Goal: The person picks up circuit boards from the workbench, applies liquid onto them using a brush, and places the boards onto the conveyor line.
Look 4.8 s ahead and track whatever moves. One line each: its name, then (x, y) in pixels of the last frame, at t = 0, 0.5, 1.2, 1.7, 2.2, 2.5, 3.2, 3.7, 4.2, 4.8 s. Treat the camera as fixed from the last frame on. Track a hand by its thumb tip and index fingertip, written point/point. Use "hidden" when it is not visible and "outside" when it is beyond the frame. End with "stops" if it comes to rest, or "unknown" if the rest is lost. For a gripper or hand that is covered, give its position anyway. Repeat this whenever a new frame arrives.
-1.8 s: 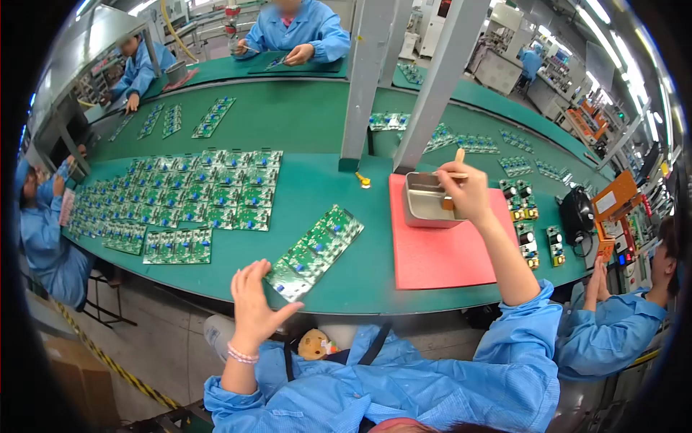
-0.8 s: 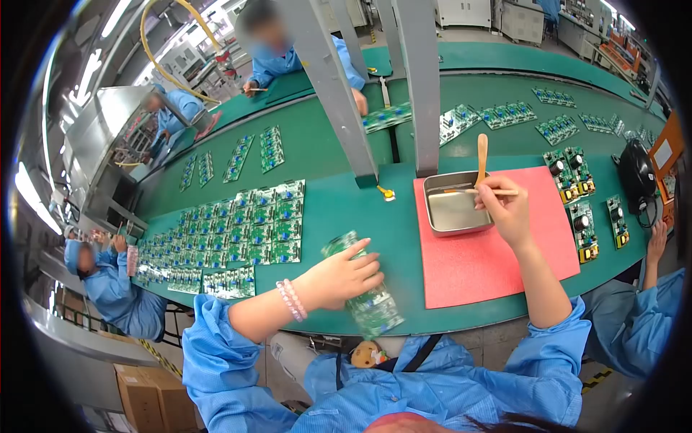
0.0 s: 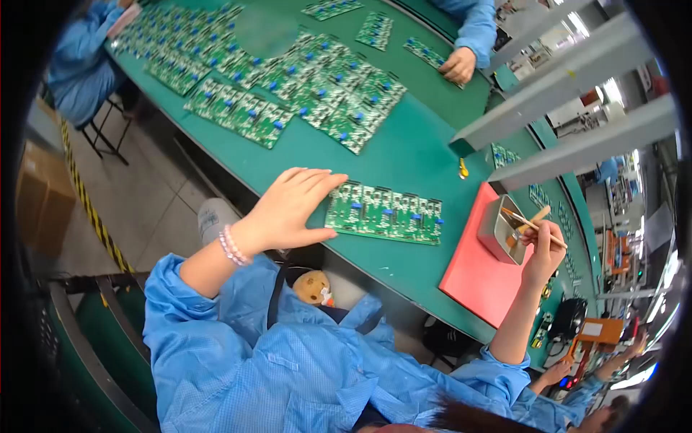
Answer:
small wooden-handled brush: (535, 227) (381, 181) (378, 180) (407, 174) (427, 169) (438, 165) (470, 160) (466, 212) (442, 202) (452, 202)
green circuit board panel: (384, 213) (366, 188) (366, 185) (371, 184) (375, 185) (377, 184) (379, 186) (372, 196) stops
left hand: (330, 237)/(342, 177) (340, 234)/(328, 167) (343, 230)/(327, 169) (343, 229)/(330, 170) (343, 231)/(329, 172) (345, 227)/(330, 170) (340, 228)/(329, 171) (316, 231)/(320, 171) (312, 227)/(314, 165) (313, 225)/(316, 169)
right hand: (543, 222)/(535, 222) (383, 168)/(392, 176) (379, 170)/(387, 176) (407, 165)/(415, 169) (426, 160)/(435, 165) (437, 156)/(446, 161) (471, 151)/(477, 158) (464, 213)/(460, 205) (437, 202)/(434, 196) (453, 203)/(444, 203)

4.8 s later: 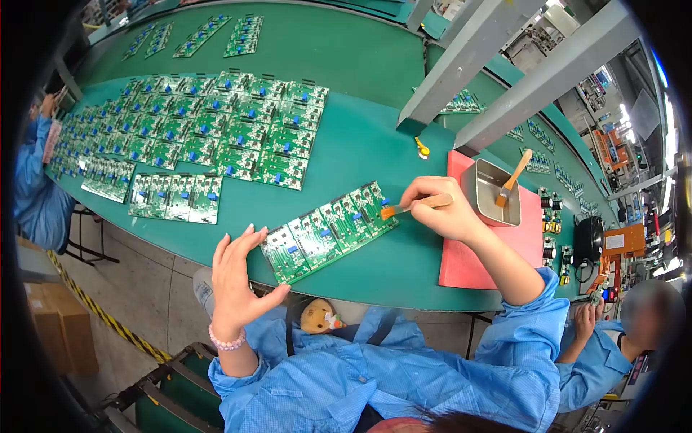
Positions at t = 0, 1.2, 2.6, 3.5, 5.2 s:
small wooden-handled brush: (416, 205) (426, 204) (394, 225) (415, 211) (474, 287)
left hand: (284, 285)/(260, 236) (284, 285)/(260, 236) (283, 285)/(260, 237) (282, 287)/(262, 238) (264, 279)/(253, 233)
right hand: (417, 206)/(408, 208) (426, 205)/(418, 206) (386, 224)/(380, 225) (412, 208)/(402, 214) (473, 282)/(461, 278)

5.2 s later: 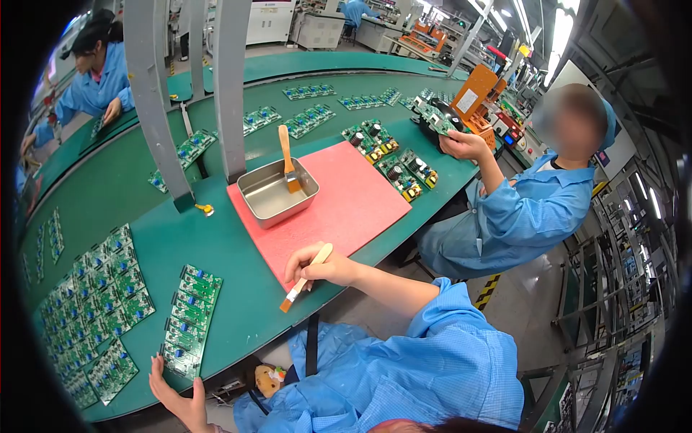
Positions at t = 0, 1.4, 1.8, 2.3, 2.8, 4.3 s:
small wooden-handled brush: (306, 277) (317, 272) (308, 269) (201, 268) (184, 282) (185, 325)
green circuit board panel: (191, 322) (191, 321) (191, 322) (181, 330) (176, 335) (175, 339)
right hand: (301, 275)/(288, 280) (315, 269)/(298, 270) (305, 265)/(292, 268) (200, 270)/(198, 265) (176, 271)/(178, 271) (179, 325)/(188, 321)

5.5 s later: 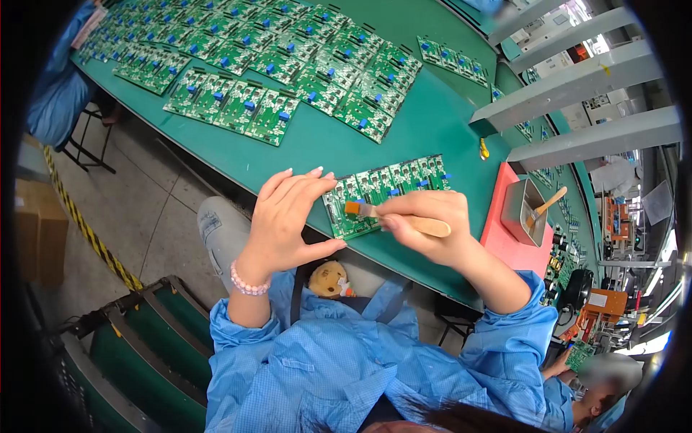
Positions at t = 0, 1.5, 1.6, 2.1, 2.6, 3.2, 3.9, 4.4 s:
small wooden-handled brush: (397, 219) (374, 221) (379, 219) (461, 217) (527, 291) (554, 277) (551, 283) (541, 270)
green circuit board panel: (387, 196) (379, 201) (379, 202) (388, 200) (401, 153) (420, 7) outside outside
green circuit board panel: hidden hidden hidden hidden hidden hidden (483, 52) (524, 128)
left hand: (340, 237)/(333, 182) (338, 243)/(327, 185) (338, 243)/(327, 185) (340, 248)/(334, 182) (374, 223)/(414, 212) (448, 61)/(456, 33) (477, 67)/(504, 41) (486, 78)/(551, 75)
right hand: (386, 218)/(379, 210) (369, 209)/(364, 221) (374, 205)/(371, 219) (471, 203)/(447, 213) (529, 286)/(522, 288) (556, 278)/(550, 276) (552, 281)/(547, 279) (549, 266)/(537, 267)

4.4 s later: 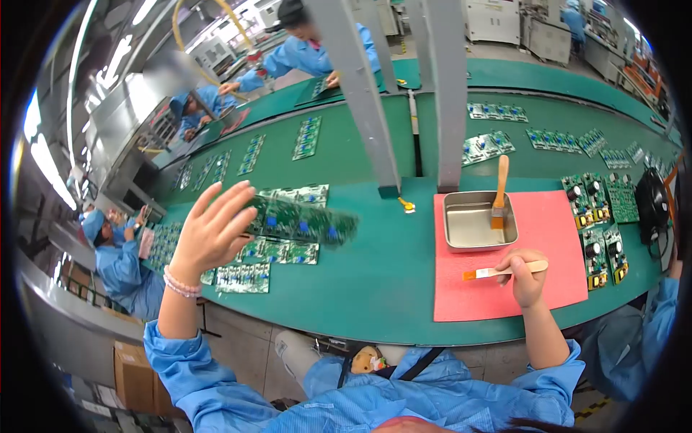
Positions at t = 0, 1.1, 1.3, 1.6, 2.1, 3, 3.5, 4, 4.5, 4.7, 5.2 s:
small wooden-handled brush: (505, 271) (496, 269) (474, 268) (491, 223) (481, 206) (479, 207) (478, 209) (485, 199) (475, 199) (476, 197) (485, 211)
green circuit board panel: (299, 221) (379, 247) (376, 247) (374, 258) (363, 280) stops
left hand: (247, 235)/(251, 206) (338, 280)/(339, 233) (341, 271)/(336, 226) (340, 290)/(334, 244) (317, 323)/(303, 287) (139, 396)/(126, 369) (212, 421)/outside (302, 375)/(313, 368) (295, 360)/(307, 352) (293, 358)/(305, 352) (296, 348)/(301, 341)
right hand: (512, 260)/(499, 270) (506, 255)/(492, 266) (483, 259)/(472, 264) (490, 222)/(487, 217) (480, 209)/(474, 203) (477, 211)/(472, 202) (476, 210)/(471, 204) (473, 195)/(487, 197) (468, 194)/(476, 194) (467, 192)/(474, 191) (488, 198)/(483, 200)

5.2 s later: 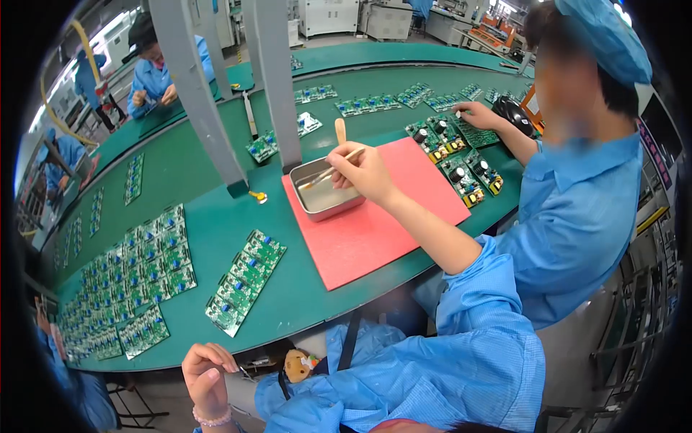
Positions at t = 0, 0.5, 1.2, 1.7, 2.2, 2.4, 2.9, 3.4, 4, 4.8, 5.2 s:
small wooden-handled brush: (331, 170) (429, 139) (385, 160) (261, 244) (217, 289) (218, 294) (220, 293) (233, 267) (238, 248) (248, 214) (217, 282)
left hand: (214, 371)/(216, 362) (215, 361)/(216, 352) (229, 334)/(208, 311) (245, 333)/(205, 308) (247, 338)/(202, 316) stops
right hand: (330, 156)/(327, 161) (437, 126)/(433, 129) (392, 137)/(376, 140) (259, 230)/(261, 240) (208, 281)/(219, 283) (210, 285)/(221, 286) (213, 288)/(222, 287) (225, 263)/(235, 261) (230, 245)/(240, 243) (240, 212)/(251, 210) (210, 280)/(219, 279)

